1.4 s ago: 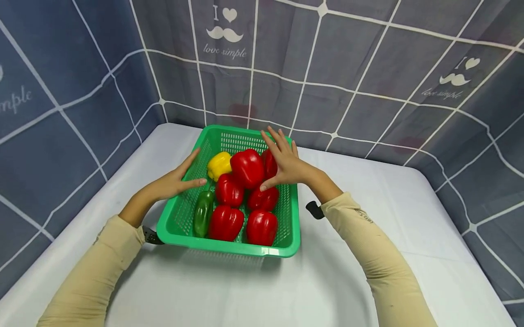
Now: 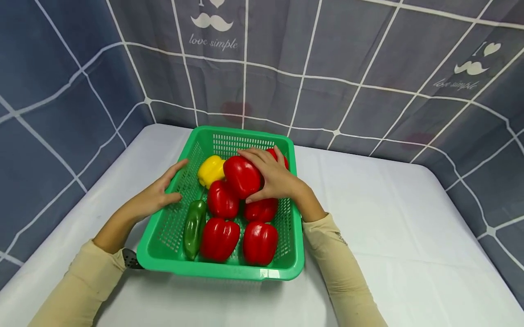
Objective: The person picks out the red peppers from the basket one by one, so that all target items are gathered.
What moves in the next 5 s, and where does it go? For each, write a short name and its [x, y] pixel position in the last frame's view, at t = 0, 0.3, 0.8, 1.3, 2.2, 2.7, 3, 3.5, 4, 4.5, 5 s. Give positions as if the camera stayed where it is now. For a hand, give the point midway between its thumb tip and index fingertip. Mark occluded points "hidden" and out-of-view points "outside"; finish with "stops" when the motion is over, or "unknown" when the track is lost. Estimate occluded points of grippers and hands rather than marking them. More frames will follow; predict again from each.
red bell pepper: [242, 175] [242, 176] [244, 172] [254, 168] [293, 156] [307, 154] [309, 156] [317, 159] [322, 159] [321, 162] [319, 167]
right hand: [239, 177] [239, 176] [241, 171] [252, 166] [292, 156] [306, 153] [307, 154] [315, 158] [320, 158] [320, 160] [317, 165]

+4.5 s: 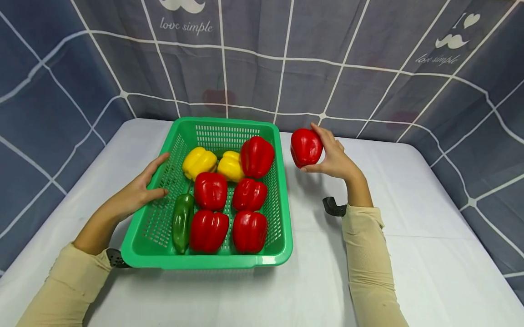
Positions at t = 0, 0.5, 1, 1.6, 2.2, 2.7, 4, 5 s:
red bell pepper: [306, 148] [305, 153] [299, 158] [297, 161] stops
right hand: [305, 146] [303, 151] [297, 157] [294, 161] [295, 161] [298, 162] [298, 150] [271, 149]

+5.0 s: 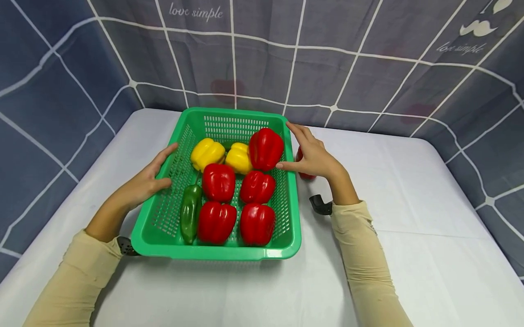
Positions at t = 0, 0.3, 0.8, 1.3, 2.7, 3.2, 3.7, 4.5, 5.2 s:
red bell pepper: [266, 149] [266, 149] [265, 148] [264, 148] [271, 139] [288, 135] [305, 135] [324, 142] [343, 148]
right hand: [280, 142] [264, 144] [265, 147] [263, 147] [271, 136] [289, 131] [306, 134] [326, 143] [345, 149]

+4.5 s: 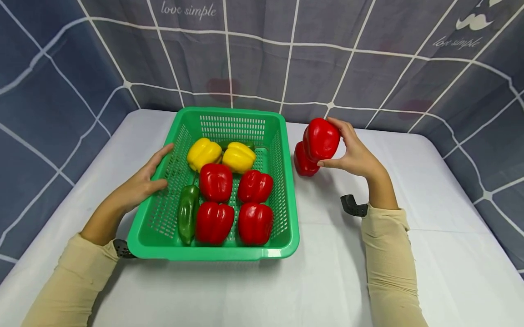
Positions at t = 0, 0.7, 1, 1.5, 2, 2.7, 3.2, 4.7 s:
red bell pepper: [321, 140] [341, 145] [342, 148] [341, 153] [337, 157] [336, 158] stops
right hand: [322, 141] [342, 146] [344, 149] [342, 153] [338, 158] unknown

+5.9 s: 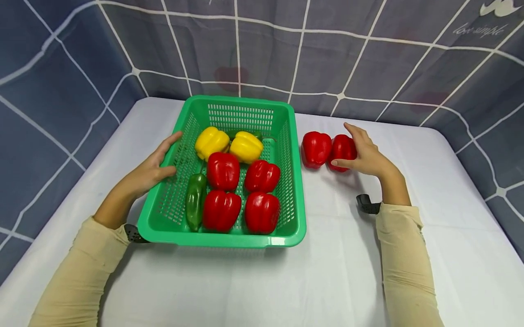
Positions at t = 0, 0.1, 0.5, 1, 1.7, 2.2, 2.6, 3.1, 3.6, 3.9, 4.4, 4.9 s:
red bell pepper: [262, 176] [262, 176] [262, 176] [262, 176] [262, 176] [262, 176] [262, 176] [253, 176] [253, 175] [252, 167] [258, 154] [262, 150]
right hand: [339, 143] [336, 142] [323, 142] [311, 142] [275, 152] [265, 167] [261, 175] [252, 176] [250, 175] [247, 168] [256, 150] [263, 148]

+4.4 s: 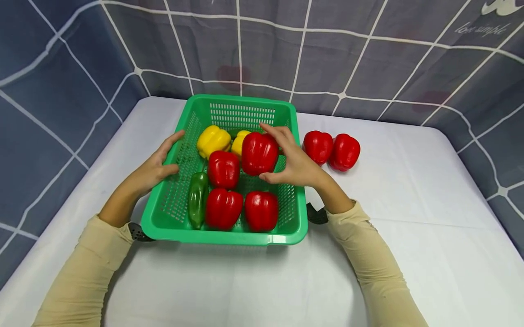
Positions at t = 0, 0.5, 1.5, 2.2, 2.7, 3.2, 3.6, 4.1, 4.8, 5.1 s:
red bell pepper: [260, 153] [263, 149] [294, 145] [339, 135] [362, 135] [388, 139] [386, 148] [382, 154] [379, 156] [378, 158]
right hand: [258, 149] [265, 147] [296, 144] [343, 137] [367, 137] [393, 139] [391, 146] [386, 151] [382, 154] [381, 156]

